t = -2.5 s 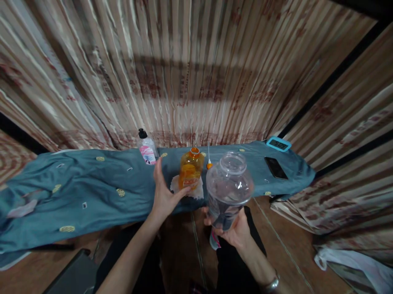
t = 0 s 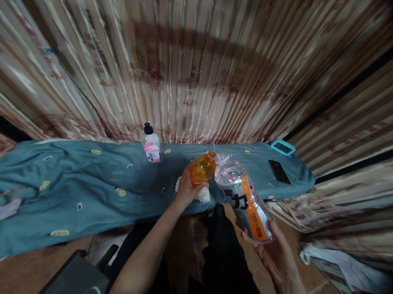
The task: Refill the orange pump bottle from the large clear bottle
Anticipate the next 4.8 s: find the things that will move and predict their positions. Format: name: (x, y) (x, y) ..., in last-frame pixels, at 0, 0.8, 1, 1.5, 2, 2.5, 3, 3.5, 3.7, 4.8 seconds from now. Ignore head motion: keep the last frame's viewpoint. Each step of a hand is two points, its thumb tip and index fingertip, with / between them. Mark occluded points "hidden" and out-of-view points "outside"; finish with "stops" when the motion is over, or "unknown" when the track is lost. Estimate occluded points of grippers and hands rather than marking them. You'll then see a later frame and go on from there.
large clear bottle with orange and silver label: (243, 200) (248, 207) stops
right hand: (266, 220)/(255, 211) (267, 244)/(264, 225) (265, 247)/(264, 227) (263, 248)/(262, 222) (269, 252)/(264, 233) (267, 252)/(263, 234) (264, 255)/(263, 235) (261, 258)/(261, 234) (258, 259)/(260, 235) (264, 256)/(269, 236)

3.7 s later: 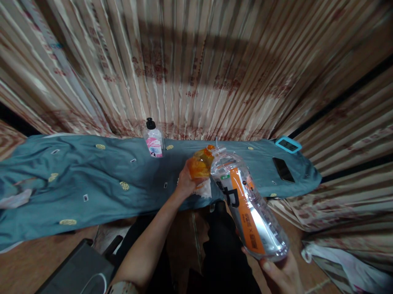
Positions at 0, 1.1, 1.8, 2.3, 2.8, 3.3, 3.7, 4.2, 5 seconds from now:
right hand: (258, 254)/(261, 231) (263, 250)/(270, 233) (264, 251)/(269, 233) (260, 248)/(266, 233) (260, 248)/(268, 233) (260, 251)/(267, 235) (260, 248)/(266, 235) (262, 250)/(267, 235) (262, 253)/(266, 232)

